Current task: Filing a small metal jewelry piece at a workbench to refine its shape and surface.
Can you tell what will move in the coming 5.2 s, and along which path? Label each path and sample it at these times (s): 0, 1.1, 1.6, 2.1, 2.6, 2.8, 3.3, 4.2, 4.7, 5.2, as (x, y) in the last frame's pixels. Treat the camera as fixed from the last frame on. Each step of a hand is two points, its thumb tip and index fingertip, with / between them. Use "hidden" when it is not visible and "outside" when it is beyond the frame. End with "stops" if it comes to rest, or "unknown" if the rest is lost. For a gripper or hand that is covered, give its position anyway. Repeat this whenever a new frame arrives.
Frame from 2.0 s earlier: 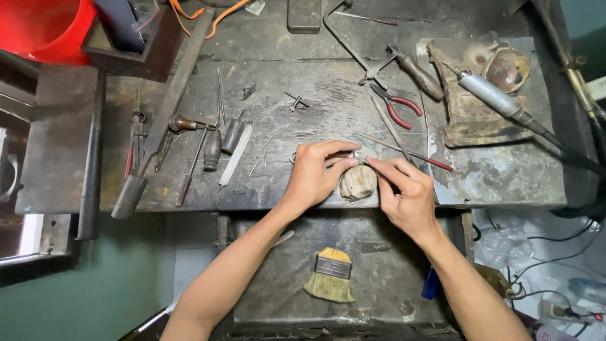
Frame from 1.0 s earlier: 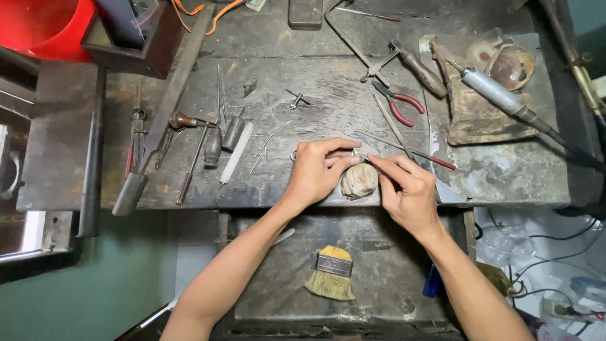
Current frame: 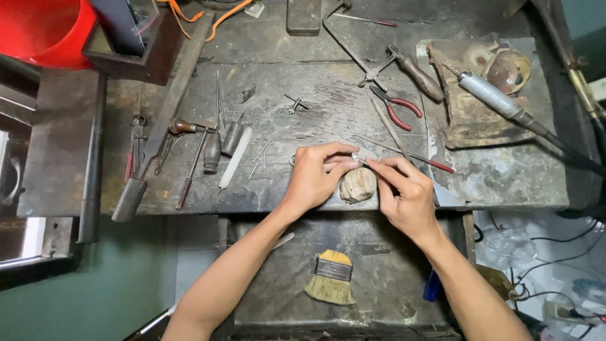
left hand: (354, 163)/(358, 149) (356, 162)/(359, 144) (354, 161)/(358, 147) (355, 162)/(359, 147) (352, 163)/(354, 132) (353, 163)/(355, 134) (354, 162)/(357, 142) stops

